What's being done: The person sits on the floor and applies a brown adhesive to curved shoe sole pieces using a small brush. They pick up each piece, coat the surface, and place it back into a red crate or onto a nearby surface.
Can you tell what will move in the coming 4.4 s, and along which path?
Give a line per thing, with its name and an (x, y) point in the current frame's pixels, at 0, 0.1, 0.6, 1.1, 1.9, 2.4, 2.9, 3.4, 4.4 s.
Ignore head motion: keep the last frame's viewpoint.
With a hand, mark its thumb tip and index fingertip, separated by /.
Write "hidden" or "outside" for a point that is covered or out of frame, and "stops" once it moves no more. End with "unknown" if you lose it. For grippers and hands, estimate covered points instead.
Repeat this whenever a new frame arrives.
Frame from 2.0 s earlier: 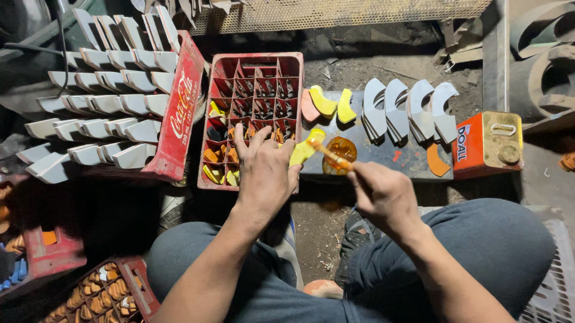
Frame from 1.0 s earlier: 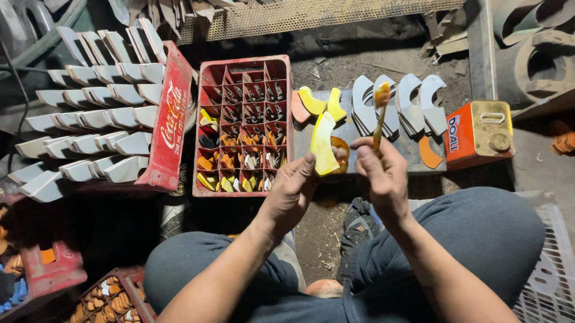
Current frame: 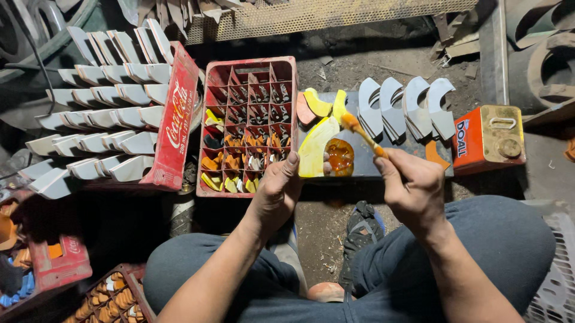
glue-coated toothbrush: (367, 139) (350, 155) (359, 142) (369, 135) (356, 148) (360, 140) (341, 166) (342, 166) (361, 145)
curved yellow sole piece: (314, 145) (315, 147) (320, 152) (321, 149) (316, 147) (316, 148) (300, 135) (299, 134) (313, 143)
left hand: (294, 154)/(322, 164) (297, 149)/(318, 174) (303, 162)/(327, 176) (302, 161)/(323, 175) (298, 153)/(301, 180) (300, 154)/(324, 168) (285, 146)/(300, 171) (282, 147)/(307, 154) (300, 156)/(322, 158)
right hand: (380, 159)/(377, 156) (367, 171)/(364, 164) (373, 159)/(375, 154) (380, 157)/(377, 152) (371, 164)/(370, 157) (374, 158)/(375, 156) (359, 183)/(357, 176) (360, 185)/(360, 181) (373, 167)/(371, 161)

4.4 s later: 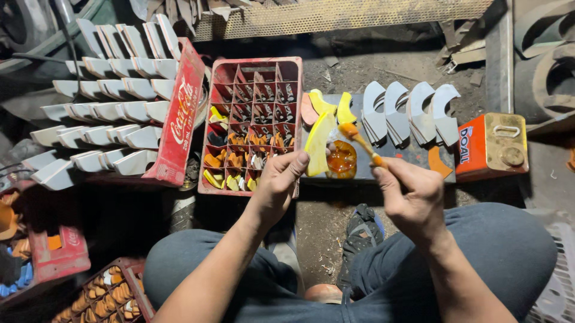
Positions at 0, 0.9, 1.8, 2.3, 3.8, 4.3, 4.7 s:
glue-coated toothbrush: (366, 147) (362, 146) (372, 141) (361, 149) (358, 165) (359, 150) (402, 140)
curved yellow sole piece: (317, 144) (324, 153) (319, 148) (319, 149) (323, 184) (293, 165) (225, 100)
left hand: (304, 156)/(325, 159) (312, 161)/(323, 178) (300, 161)/(321, 167) (322, 174)/(328, 147) (298, 165)/(306, 161) (275, 157)/(275, 147) (232, 100)/(224, 93)
right hand: (377, 169)/(375, 164) (373, 165)/(373, 160) (381, 161)/(381, 158) (347, 191)/(350, 161) (348, 210)/(335, 183) (352, 191)/(338, 157) (521, 145)/(488, 129)

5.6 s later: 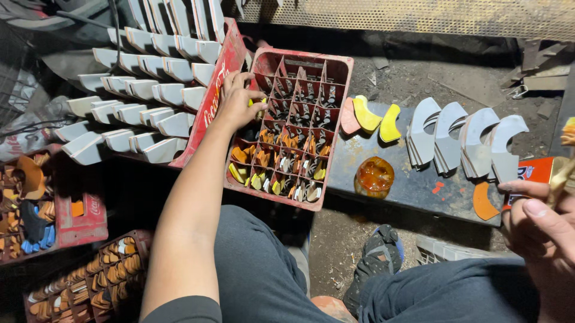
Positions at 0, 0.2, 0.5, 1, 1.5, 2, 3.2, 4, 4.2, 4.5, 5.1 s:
glue-coated toothbrush: (563, 170) (555, 170) (533, 174) (519, 179) (514, 179) (511, 178) (501, 176) outside outside outside (536, 169)
pair of yellow and white sole pieces: (389, 124) (389, 124) (389, 124) (389, 124) (389, 124) (389, 124) (389, 124) (389, 124) (396, 124) (396, 122) (423, 135)
left hand: (271, 106)/(270, 91) (270, 105)/(270, 91) (273, 111)/(273, 94) (274, 109)/(272, 98) (277, 124)/(269, 96) (278, 124)/(268, 94) (289, 110)/(278, 63) (386, 107)/(377, 100) (390, 113)/(376, 97) (387, 113)/(375, 100) (409, 120)/(398, 113)
right hand: (536, 203)/(509, 185) (527, 205)/(500, 190) (512, 210)/(490, 193) (502, 214)/(482, 197) (496, 212)/(479, 197) (493, 211)/(477, 194) (485, 210)/(475, 194) (553, 221)/(531, 204) (558, 229)/(537, 208) (559, 232)/(535, 210) (502, 205)/(493, 196)

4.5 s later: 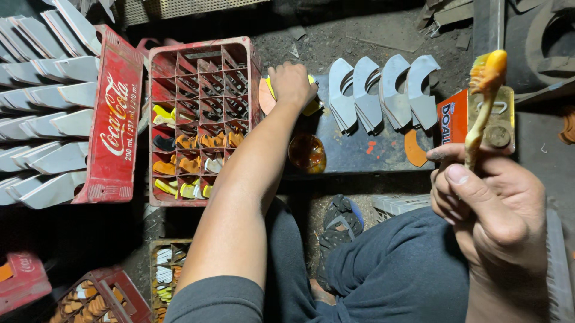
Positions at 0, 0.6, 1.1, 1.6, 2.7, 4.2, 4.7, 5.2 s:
glue-coated toothbrush: (480, 121) (428, 113) (329, 157) (340, 148) (343, 151) (346, 134) stops
pair of yellow and white sole pieces: (313, 95) (318, 105) (275, 191) (288, 189) (283, 199) (282, 191) (280, 185) (285, 184)
left hand: (314, 86)/(299, 75) (321, 90)/(312, 85) (286, 186)/(284, 164) (270, 169)/(279, 152) (277, 175)/(294, 154) (292, 203)/(273, 158) (277, 185)/(267, 147) (280, 183)/(268, 144)
right hand: (456, 173)/(436, 156) (406, 158)/(400, 151) (304, 196)/(304, 184) (328, 177)/(318, 176) (310, 192)/(319, 180) (334, 166)/(333, 177) (327, 174)/(328, 178) (335, 172)/(332, 178)

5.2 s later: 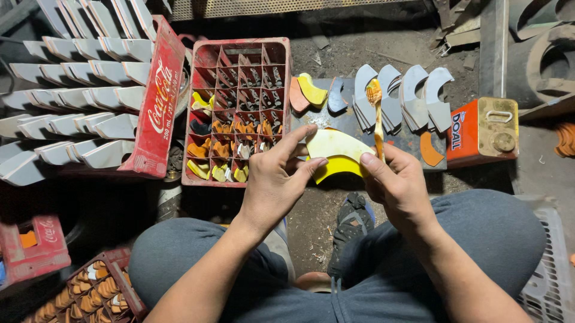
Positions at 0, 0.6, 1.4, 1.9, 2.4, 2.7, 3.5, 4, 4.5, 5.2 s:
glue-coated toothbrush: (378, 124) (396, 118) (566, 219) (573, 229) (564, 232) outside (364, 119) (368, 115) (381, 102) (404, 88)
pair of yellow and white sole pieces: (338, 153) (349, 148) (516, 197) (510, 202) (516, 207) (499, 164) (313, 124) (332, 144) (333, 143) (293, 111)
left hand: (321, 162)/(313, 125) (324, 158)/(312, 122) (323, 159)/(313, 131) (320, 151)/(309, 126) (321, 156)/(311, 132) (323, 152)/(319, 132) (318, 141)/(312, 118) (326, 163)/(318, 128) (309, 150)/(329, 158) (298, 139)/(302, 121)
right hand: (368, 157)/(363, 164) (381, 151)/(377, 155) (531, 214)/(527, 219) (513, 212)/(511, 223) (498, 206)/(497, 218) (517, 179)/(509, 187) (336, 145)/(323, 155) (346, 143)/(343, 140) (356, 136)/(350, 141) (435, 116)/(425, 98)

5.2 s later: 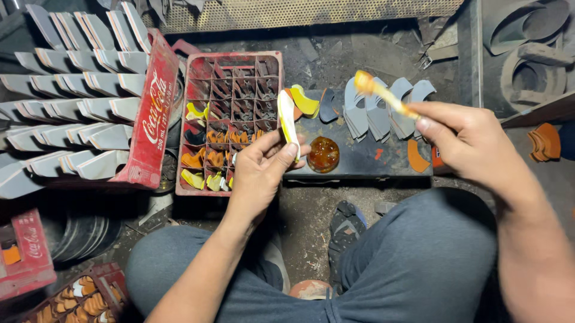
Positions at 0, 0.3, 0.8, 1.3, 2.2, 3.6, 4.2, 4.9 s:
glue-coated toothbrush: (392, 100) (352, 144) (332, 157) (333, 156) (338, 150) (380, 116) (382, 114) (382, 122)
pair of yellow and white sole pieces: (287, 121) (291, 124) (292, 130) (295, 131) (290, 134) (288, 121) (284, 122) (306, 119)
left hand: (293, 148)/(296, 131) (289, 143)/(297, 135) (288, 147)/(295, 141) (291, 148)/(300, 143) (286, 152)/(294, 147) (285, 148)/(287, 130) (276, 150)/(271, 121) (286, 146)/(287, 122)
right hand: (422, 126)/(412, 109) (361, 150)/(352, 135) (346, 166)/(327, 150) (345, 169)/(334, 154) (354, 161)/(347, 150) (399, 141)/(394, 129) (412, 126)/(404, 116) (416, 148)/(410, 131)

